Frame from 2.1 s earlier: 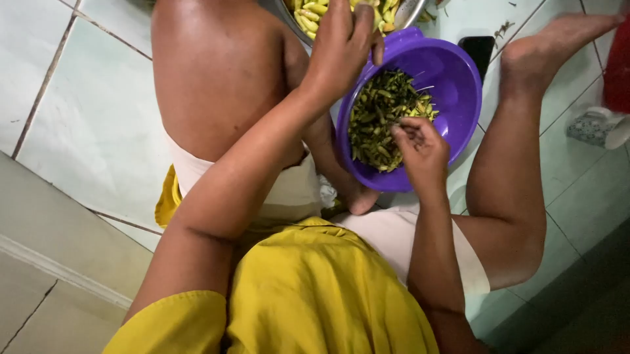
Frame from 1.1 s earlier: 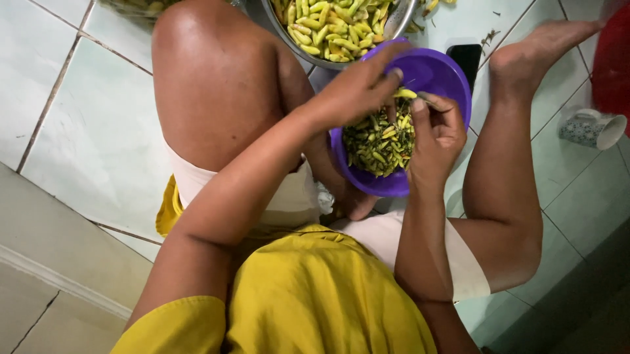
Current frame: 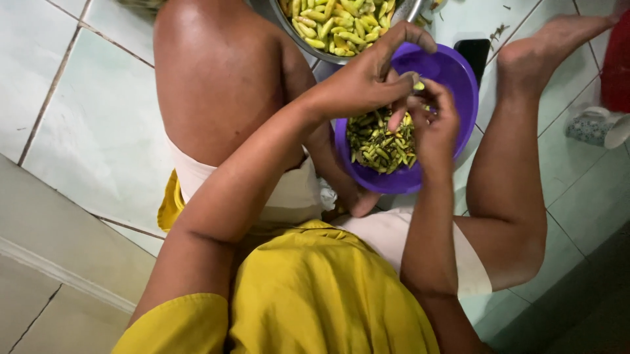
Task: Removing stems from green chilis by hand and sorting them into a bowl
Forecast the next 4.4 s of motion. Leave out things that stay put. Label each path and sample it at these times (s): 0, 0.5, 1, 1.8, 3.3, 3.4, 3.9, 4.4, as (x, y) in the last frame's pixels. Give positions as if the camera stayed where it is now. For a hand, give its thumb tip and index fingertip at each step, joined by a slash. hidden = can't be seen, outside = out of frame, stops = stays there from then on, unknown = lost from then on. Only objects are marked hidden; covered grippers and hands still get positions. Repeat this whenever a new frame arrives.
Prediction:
curved yellow-green chili: (418, 86) (416, 69) (411, 69) (398, 59) hidden hidden hidden hidden
light green chili: hidden hidden hidden hidden (436, 132) (435, 128) (436, 141) (388, 51)
left hand: (406, 84)/(427, 48) (406, 69)/(426, 29) (406, 69)/(421, 39) (393, 63)/(401, 37) (414, 98)/(421, 68) (417, 96)/(421, 71) (402, 96)/(423, 45) (383, 32)/outside
right hand: (409, 103)/(419, 82) (370, 120)/(377, 83) (376, 110)/(376, 99) (393, 99)/(391, 101) (409, 121)/(413, 123) (408, 115)/(414, 123) (407, 132)/(410, 136) (406, 133)/(402, 116)

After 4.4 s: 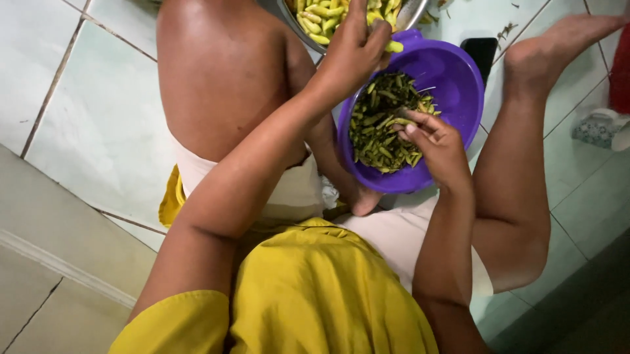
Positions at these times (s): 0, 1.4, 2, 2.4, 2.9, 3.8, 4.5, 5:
light green chili: (394, 46) (398, 53) (400, 67) (401, 72) hidden hidden hidden hidden
yellow-orange chili: hidden (409, 115) (397, 93) (397, 92) (397, 91) (404, 90) (463, 16) hidden
left hand: (388, 27)/outside (394, 35)/outside (396, 48)/(409, 8) (396, 53)/(407, 9) (399, 65)/(401, 9) (401, 80)/(416, 34) (390, 94)/(412, 75) (389, 106)/(405, 91)
right hand: (410, 131)/(407, 114) (422, 121)/(424, 108) (413, 102)/(421, 96) (400, 80)/(408, 80) (409, 92)/(410, 87) (418, 91)/(420, 81) (484, 6)/(484, 7) (478, 29)/(481, 8)

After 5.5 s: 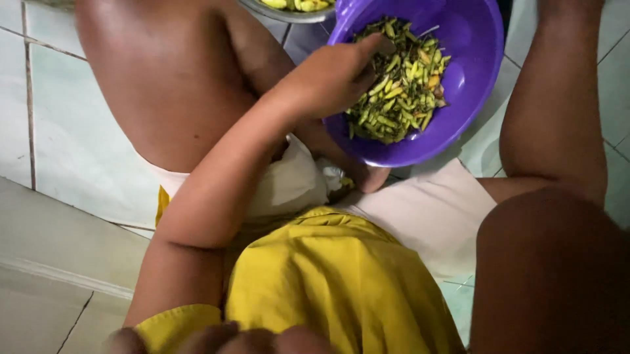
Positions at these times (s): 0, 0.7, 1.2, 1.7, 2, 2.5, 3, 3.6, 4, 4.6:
small pale green chili: hidden hidden hidden hidden hidden hidden hidden (360, 88) (356, 87) (333, 26)
left hand: (366, 80)/(381, 48) (354, 84)/(361, 55) (350, 81)/(361, 55) (350, 81)/(358, 54) (349, 86)/(354, 62) (353, 81)/(359, 46) (353, 83)/(361, 51) (350, 93)/(360, 78) (347, 94)/(354, 88) (318, 51)/(322, 15)
right hand: (394, 100)/(400, 64) (409, 3)/outside outside outside outside (378, 76)/(374, 64) (376, 106)/(374, 94) (355, 94)/(359, 91) (392, 84)/(388, 80) (362, 110)/(362, 101)

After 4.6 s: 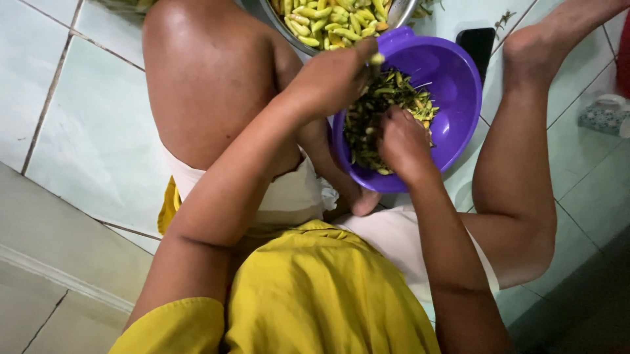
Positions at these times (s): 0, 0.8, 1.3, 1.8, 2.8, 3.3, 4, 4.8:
plump yellow-green chili: hidden (410, 125) (413, 90) (408, 80) hidden hidden hidden hidden
pale yellow chili: hidden hidden hidden hidden (410, 77) (398, 60) (379, 33) hidden
left hand: (362, 77)/(368, 50) (381, 74)/(392, 55) (401, 99)/(411, 71) (403, 86)/(407, 66) (399, 89)/(403, 70) (395, 89)/(406, 70) (374, 44)/(375, 22) (399, 103)/(414, 74)
right hand: (383, 134)/(383, 127) (431, 132)/(434, 123) (423, 95)/(431, 94) (428, 104)/(441, 79) (416, 86)/(426, 79) (429, 98)/(429, 88) (367, 139)/(365, 126) (414, 97)/(418, 98)

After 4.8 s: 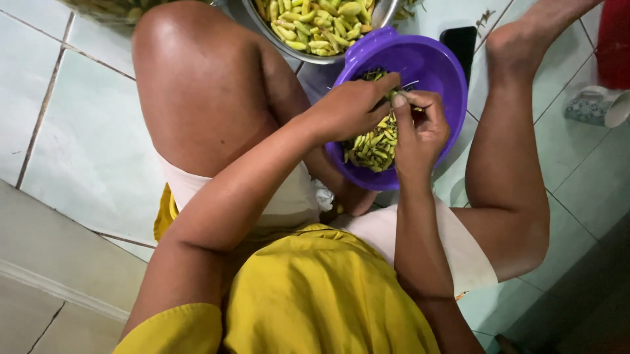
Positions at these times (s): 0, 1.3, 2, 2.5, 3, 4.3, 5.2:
small light green chili: hidden (395, 98) (395, 85) (403, 79) hidden hidden hidden
slender pale green chili: hidden hidden hidden hidden hidden (395, 74) (388, 87)
left hand: (384, 103)/(397, 73) (391, 87)/(397, 36) (389, 88)/(383, 73) (391, 79)/(387, 70) (366, 46)/(355, 15) (385, 84)/(386, 62) (378, 93)/(373, 75)
right hand: (398, 96)/(403, 97) (404, 112)/(406, 103) (401, 98)/(406, 88) (418, 93)/(411, 85) (374, 107)/(380, 101) (366, 141)/(368, 133) (384, 146)/(386, 133)

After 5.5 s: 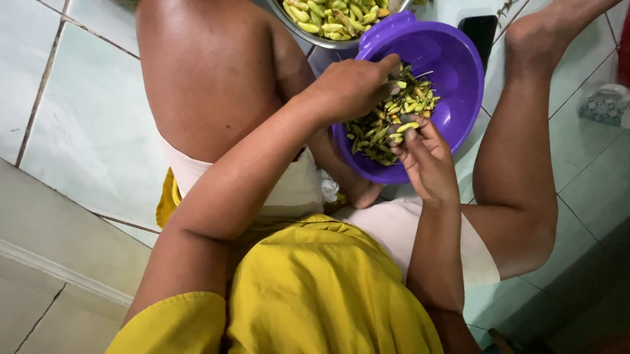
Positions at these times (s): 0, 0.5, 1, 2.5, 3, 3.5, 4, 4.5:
slender pale green chili: (401, 85) (402, 90) (410, 89) (413, 72) (418, 74) (417, 61) (426, 47) (427, 54)
yellow-green chili: (408, 127) (410, 112) (414, 97) (420, 83) (425, 86) (425, 72) (434, 60) (439, 66)
short pale green chili: hidden hidden hidden (434, 87) (429, 84) (423, 81) hidden hidden
left hand: (386, 91)/(387, 68) (389, 96)/(388, 79) (399, 95)/(399, 79) (407, 85)/(408, 61) (411, 87)/(410, 70) (413, 75)/(411, 61) (421, 63)/(422, 49) (423, 71)/(426, 56)
right hand: (410, 134)/(408, 118) (417, 124)/(420, 111) (420, 104)/(427, 97) (437, 105)/(443, 92) (427, 103)/(433, 91) (430, 88)/(438, 85) (423, 83)/(428, 82) (428, 93)/(426, 88)

